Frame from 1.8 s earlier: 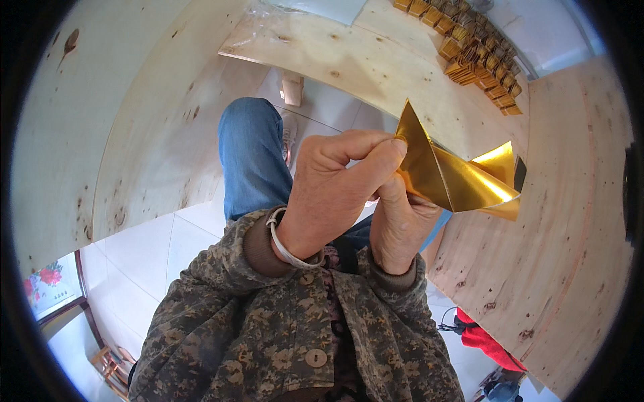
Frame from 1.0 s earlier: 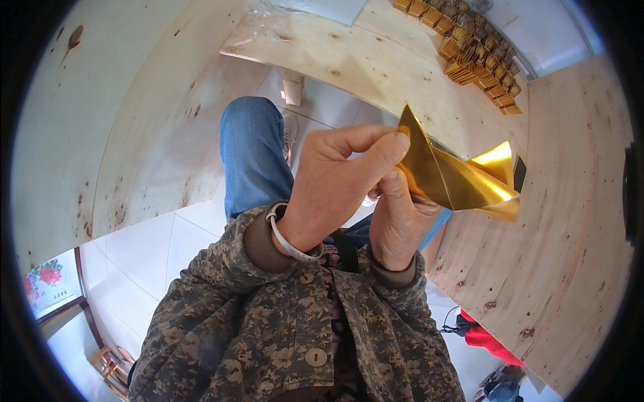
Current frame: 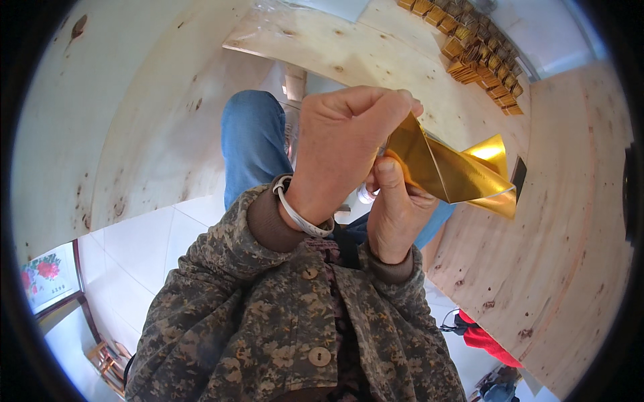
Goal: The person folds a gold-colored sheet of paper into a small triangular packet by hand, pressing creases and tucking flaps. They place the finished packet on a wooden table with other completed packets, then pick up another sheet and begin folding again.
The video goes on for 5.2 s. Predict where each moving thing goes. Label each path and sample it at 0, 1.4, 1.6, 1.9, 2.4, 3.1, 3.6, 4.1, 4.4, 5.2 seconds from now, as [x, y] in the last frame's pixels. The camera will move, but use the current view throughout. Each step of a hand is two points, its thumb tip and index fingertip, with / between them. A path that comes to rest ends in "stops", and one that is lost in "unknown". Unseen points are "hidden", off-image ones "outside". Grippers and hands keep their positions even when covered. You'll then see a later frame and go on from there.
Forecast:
folded gold foil paper: [453, 171] [458, 144] [458, 136] [446, 139] [386, 116] [373, 84] [368, 77] stops
left hand: [394, 97]/[410, 108] [403, 115]/[399, 147] [399, 118]/[396, 149] [389, 115]/[391, 141] [346, 70]/[358, 79] [371, 58]/[371, 57] [363, 55]/[370, 44] [356, 96]/[368, 74] [354, 96]/[364, 78] [351, 89]/[357, 79]
right hand: [385, 158]/[385, 151] [390, 150]/[385, 138] [387, 147]/[382, 138] [377, 142]/[370, 139] [432, 138]/[415, 123] [382, 85]/[388, 75] [376, 81]/[381, 80] [379, 78]/[384, 76] [381, 77]/[384, 74] [377, 106]/[375, 82]

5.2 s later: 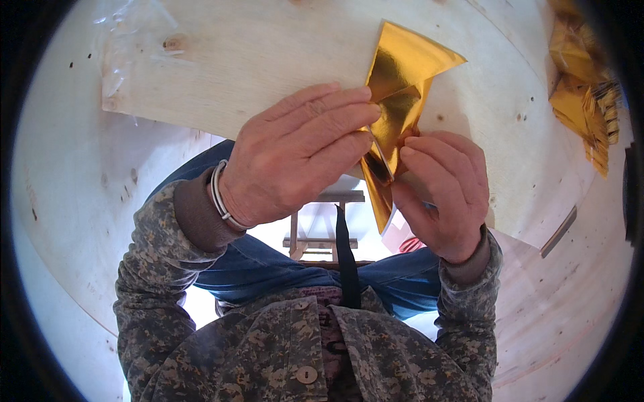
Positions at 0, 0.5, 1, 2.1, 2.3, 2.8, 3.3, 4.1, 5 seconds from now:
folded gold foil paper: [396, 117] [397, 115] [398, 123] [397, 118] [400, 114] [401, 107] [409, 84] [410, 90] [405, 93]
left hand: [345, 152]/[360, 131] [346, 154]/[356, 134] [349, 162]/[364, 142] [344, 165]/[356, 142] [345, 161]/[359, 143] [351, 159]/[362, 141] [357, 133]/[378, 103] [355, 73]/[363, 63] [360, 161]/[356, 139]
right hand: [398, 183]/[403, 149] [395, 190]/[389, 162] [401, 193]/[401, 165] [409, 184]/[410, 164] [411, 180]/[412, 161] [414, 169]/[420, 156] [413, 158]/[419, 141] [419, 150]/[433, 140] [417, 148]/[433, 143]

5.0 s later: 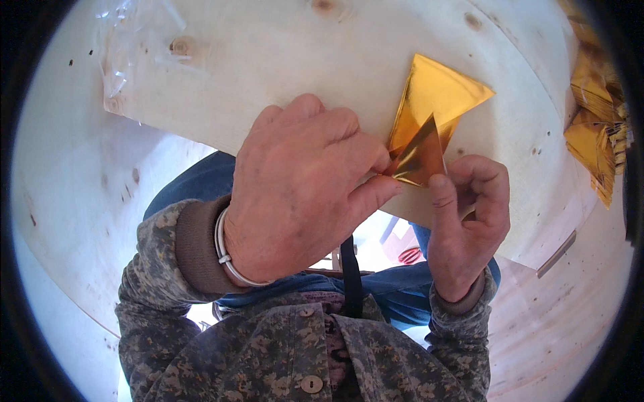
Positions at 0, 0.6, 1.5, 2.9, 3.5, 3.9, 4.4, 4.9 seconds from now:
folded gold foil paper: [427, 121] [422, 119] [430, 113] [428, 114] [427, 116] [424, 113] [422, 121] [399, 114]
left hand: [374, 188]/[373, 168] [368, 183]/[353, 157] [371, 179]/[402, 128] [369, 174]/[398, 124] [368, 169]/[397, 120] [353, 150]/[398, 116] [356, 141]/[385, 113] [341, 139]/[371, 108]
right hand: [431, 177]/[448, 173] [428, 177]/[446, 170] [429, 176]/[443, 168] [434, 167]/[463, 98] [409, 167]/[452, 100] [411, 161]/[448, 99] [324, 236]/[353, 180] [320, 230]/[346, 175]

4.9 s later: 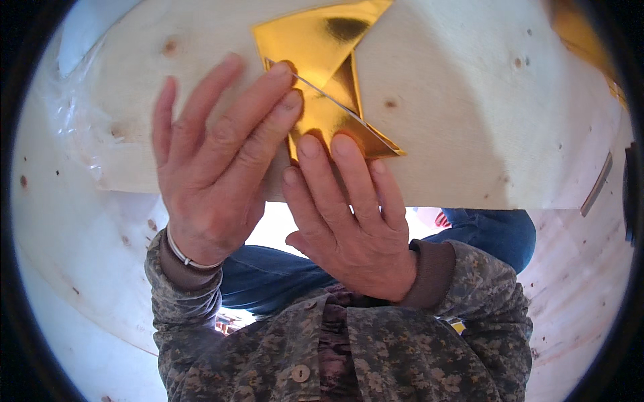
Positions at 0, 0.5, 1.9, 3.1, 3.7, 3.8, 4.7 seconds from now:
left hand: [268, 145]/[279, 101] [313, 176]/[305, 103] [278, 142]/[299, 94] [318, 171]/[299, 103] [325, 170]/[307, 98] [325, 170]/[307, 98] [298, 163]/[298, 96]
right hand: [289, 237]/[296, 174] [324, 164]/[335, 41] [317, 227]/[310, 150] [332, 164]/[340, 55] [338, 159]/[340, 60] [340, 159]/[342, 61] [344, 152]/[334, 65]

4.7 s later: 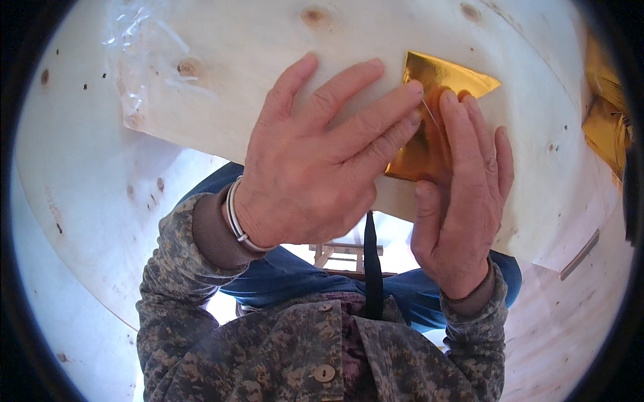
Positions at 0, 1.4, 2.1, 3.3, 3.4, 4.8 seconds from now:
folded gold foil paper: [429, 117] [405, 113] [416, 119] [435, 110] stops
left hand: [371, 172]/[397, 116] [342, 135]/[381, 107] [340, 135]/[385, 100] [358, 119]/[414, 103] [359, 119]/[415, 104] [380, 127]/[409, 96]
right hand: [426, 175]/[446, 108] [354, 241]/[375, 180] [357, 244]/[396, 184] [372, 203]/[418, 159] [373, 202]/[419, 159] [352, 180]/[395, 139]

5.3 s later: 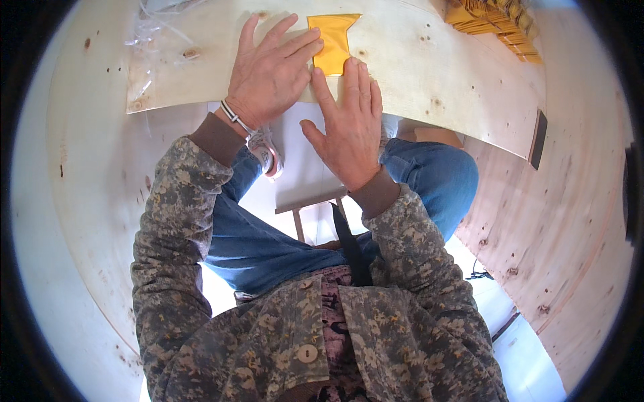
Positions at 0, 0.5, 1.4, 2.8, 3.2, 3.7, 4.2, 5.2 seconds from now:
folded gold foil paper: [332, 45] [334, 46] [336, 43] [431, 277] [436, 320] [433, 335] [427, 339] [429, 367]
left hand: [301, 64]/[318, 43] [297, 63]/[320, 43] [311, 69]/[322, 42] [337, 323]/[367, 280] [336, 341]/[368, 302] [339, 355]/[372, 320] [344, 343]/[352, 312] [348, 386]/[379, 341]
right hand: [307, 122]/[317, 71] [311, 119]/[324, 70] [314, 117]/[319, 70] [417, 292]/[396, 266] [369, 338]/[355, 310] [347, 340]/[338, 319] [337, 343]/[351, 323] [346, 359]/[357, 343]

